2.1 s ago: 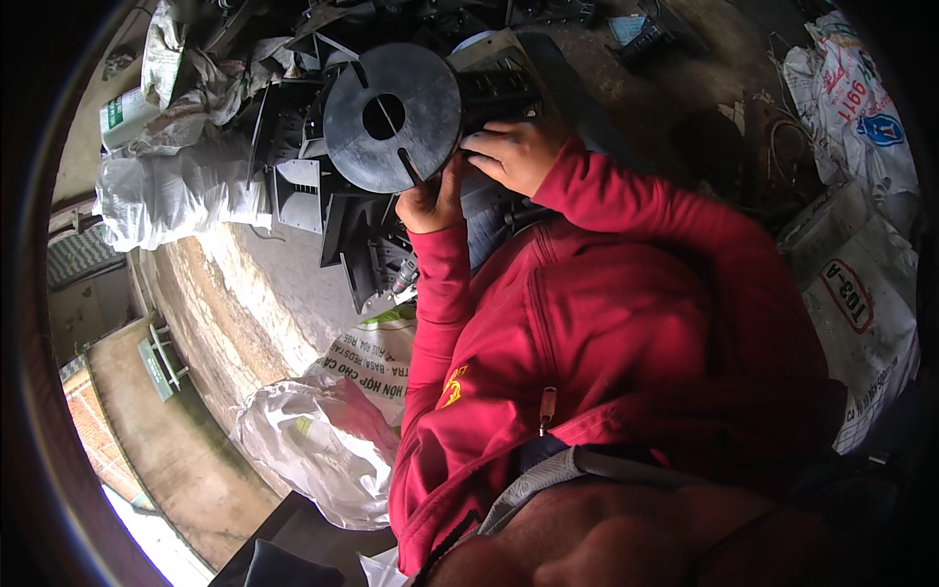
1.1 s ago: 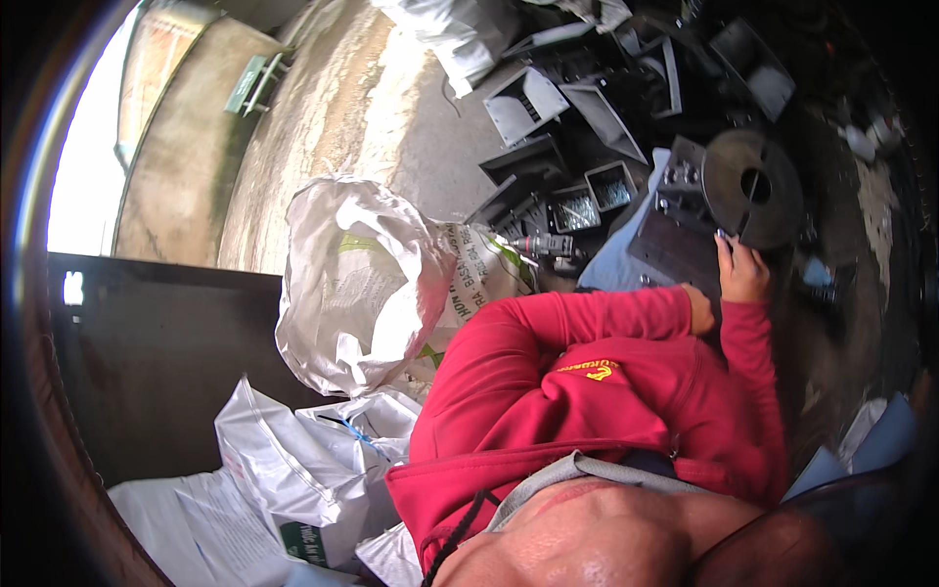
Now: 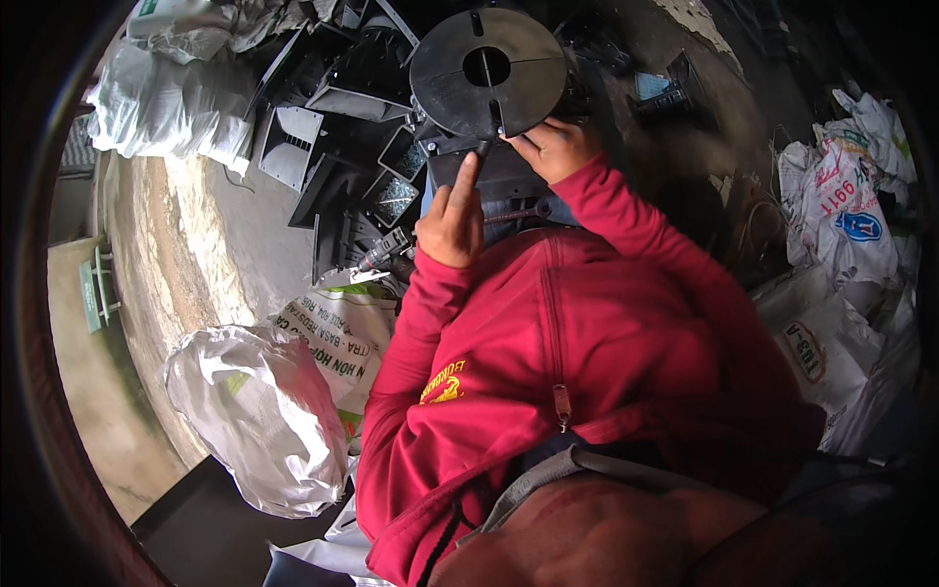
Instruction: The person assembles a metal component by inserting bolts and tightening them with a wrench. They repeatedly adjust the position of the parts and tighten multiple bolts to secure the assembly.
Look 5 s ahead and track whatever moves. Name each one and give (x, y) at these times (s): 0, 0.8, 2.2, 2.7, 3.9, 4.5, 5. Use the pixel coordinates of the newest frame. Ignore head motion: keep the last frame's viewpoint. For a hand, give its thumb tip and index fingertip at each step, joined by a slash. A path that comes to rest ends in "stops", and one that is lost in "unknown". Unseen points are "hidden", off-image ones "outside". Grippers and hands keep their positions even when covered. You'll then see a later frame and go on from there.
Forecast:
black assembly with slotted round disc: (491, 114) (498, 109) (498, 101) (496, 96) (490, 98) (499, 96) (488, 95)
dark metal rod tool: (478, 164) (483, 155) (507, 120) (476, 114) (484, 127) (496, 132) (541, 220)
left hand: (465, 197)/(468, 159) (469, 187)/(469, 149) (464, 164)/(472, 129) (463, 159)/(467, 122) (455, 161)/(461, 127) (475, 163)/(477, 130) (400, 67)/(402, 64)
right hand: (509, 138)/(514, 129) (503, 142)/(506, 126) (554, 136)/(541, 67) (550, 134)/(539, 70) (544, 130)/(537, 64) (554, 132)/(542, 66) (562, 143)/(554, 145)

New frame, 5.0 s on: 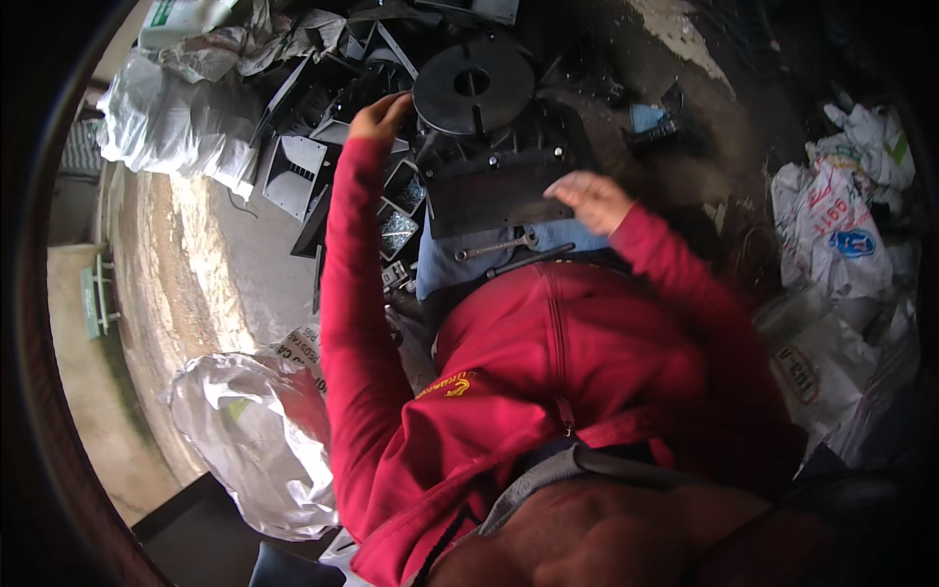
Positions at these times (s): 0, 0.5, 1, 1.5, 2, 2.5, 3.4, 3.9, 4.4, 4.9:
black assembly with slotted round disc: (484, 135) (500, 102) (516, 143) (514, 144) (514, 144) (514, 144) (514, 144) (514, 144) (506, 136) (502, 142)
handful of small bolts and nuts: hidden hidden hidden hidden (548, 234) (534, 241) (519, 248) hidden hidden hidden
left hand: (399, 105)/(401, 101) (492, 94)/(477, 94) (506, 179)/(512, 163) (482, 244)/(487, 244) (524, 252)/(537, 229) (511, 247)/(516, 237) (483, 241)/(481, 225) (419, 200)/(430, 188) (458, 204)/(438, 128) (456, 205)/(433, 136)
right hand: (555, 183)/(548, 185) (551, 101)/(551, 125) (512, 72)/(500, 79) (624, 92)/(602, 96) (551, 174)/(491, 197) (519, 189)/(476, 213) (494, 216)/(469, 227) (489, 208)/(481, 215) (476, 191)/(479, 200) (475, 195)/(486, 204)

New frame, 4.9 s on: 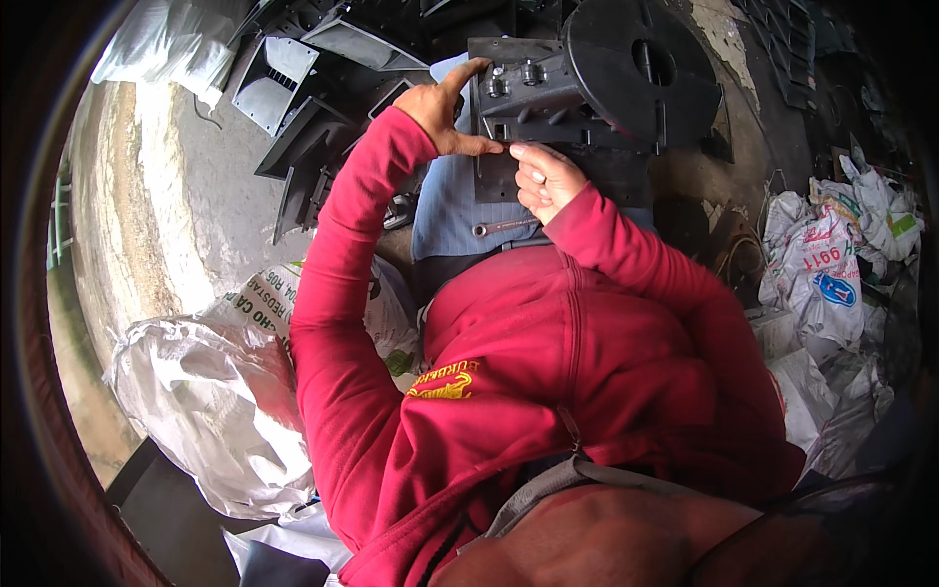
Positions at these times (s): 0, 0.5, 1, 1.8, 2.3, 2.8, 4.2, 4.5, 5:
left hand: (489, 151)/(479, 63) (484, 147)/(466, 67) (461, 188)/(459, 178) (482, 136)/(463, 127) (482, 136)/(486, 128) (473, 146)/(474, 141) (480, 137)/(468, 132) (470, 143)/(465, 134) (491, 143)/(482, 126)
right hand: (519, 146)/(528, 160) (530, 128)/(554, 164) (528, 128)/(558, 167) (517, 134)/(530, 152) (511, 133)/(516, 153) (509, 131)/(520, 160) (509, 129)/(523, 163) (503, 133)/(519, 165) (516, 132)/(527, 148)

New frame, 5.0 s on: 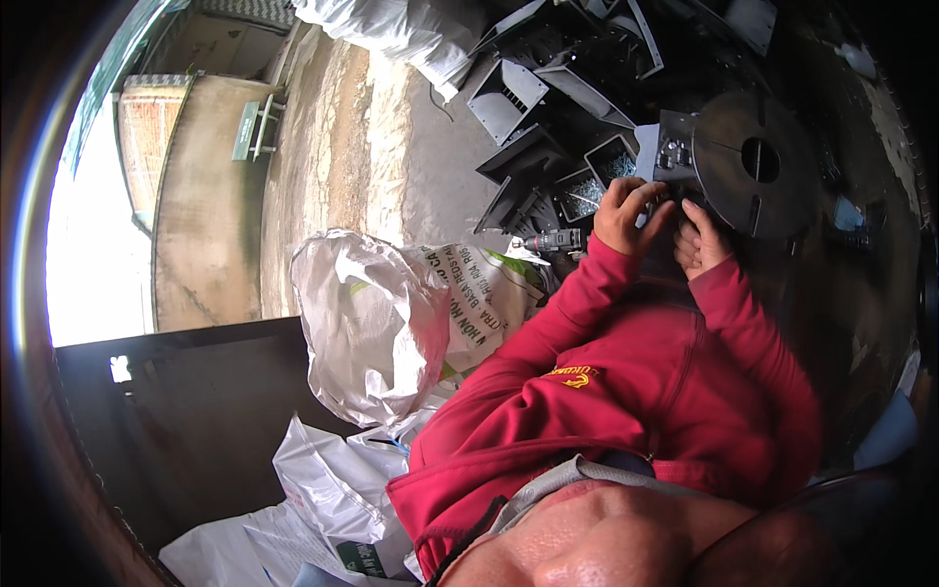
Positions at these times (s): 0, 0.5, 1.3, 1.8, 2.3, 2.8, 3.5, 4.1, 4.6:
black assembly with slotted round disc: (726, 176) (735, 167) (741, 147) (739, 155) (738, 202) (738, 191) (740, 176) stops
silver combination wrench: (658, 281) (658, 281) (658, 281) (658, 281) (658, 281) (666, 268) (678, 248) (645, 248) (638, 229)
left hand: (664, 207)/(658, 189) (669, 204)/(659, 189) (682, 198)/(668, 186) (672, 197)/(666, 187) (671, 199)/(660, 187) (674, 287)/(666, 282) (680, 238)/(690, 249) (648, 240)/(648, 254) (646, 224)/(652, 233)
right hand: (686, 203)/(693, 220) (692, 201)/(698, 226) (702, 187)/(715, 221) (699, 190)/(706, 220) (690, 201)/(700, 227) (685, 203)/(694, 223) (698, 197)/(685, 225) (696, 196)/(705, 238) (695, 194)/(704, 237)

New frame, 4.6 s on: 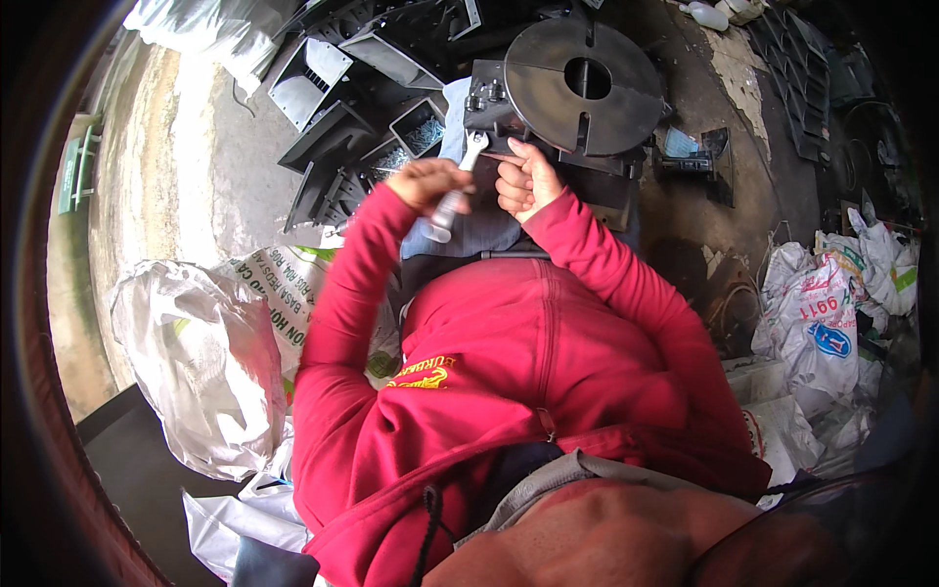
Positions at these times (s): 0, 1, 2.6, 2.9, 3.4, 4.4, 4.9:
silver combination wrench: (458, 185) (480, 195) (458, 200) (495, 183) (473, 193) (493, 185) (444, 164)
left hand: (466, 178)/(473, 187) (478, 181)/(485, 195) (464, 172)/(466, 197) (480, 151)/(494, 170) (470, 162)/(477, 184) (480, 149)/(491, 168) (475, 142)/(461, 164)
right hand: (518, 139)/(532, 180) (514, 139)/(530, 178) (511, 147)/(515, 176) (509, 145)/(491, 161) (511, 145)/(513, 171) (512, 144)/(496, 160) (511, 142)/(522, 169)

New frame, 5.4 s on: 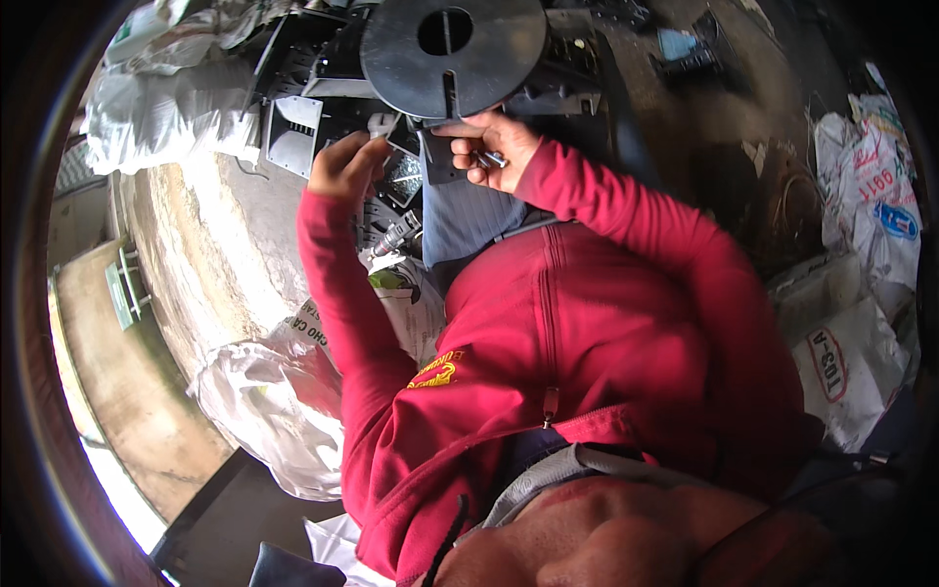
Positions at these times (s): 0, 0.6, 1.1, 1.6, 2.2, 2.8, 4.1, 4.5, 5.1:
black assembly with slotted round disc: (477, 76) (470, 75) (470, 75) (470, 75) (479, 85) (492, 78) (454, 66) stops
silver combination wrench: (370, 158) (557, 218) (508, 158) (559, 181) hidden hidden (584, 206) (595, 219) (521, 162)
handful of small bolts and nuts: (490, 160) hidden hidden (602, 189) hidden hidden (615, 182) hidden hidden
left hand: (391, 142)/(392, 158) (561, 217)/(563, 181) (533, 172)/(528, 151) (556, 184)/(565, 163) (416, 159)/(374, 106) (433, 149)/(411, 90) (594, 185)/(613, 165) (594, 216)/(612, 191) (550, 153)/(541, 143)
right hand: (469, 114)/(444, 139) (548, 132)/(498, 168) (567, 154)/(537, 152) (585, 142)/(557, 151) (586, 127)/(574, 29) (592, 114)/(571, 35) (649, 104)/(561, 125) (620, 124)/(558, 145) (584, 140)/(572, 146)

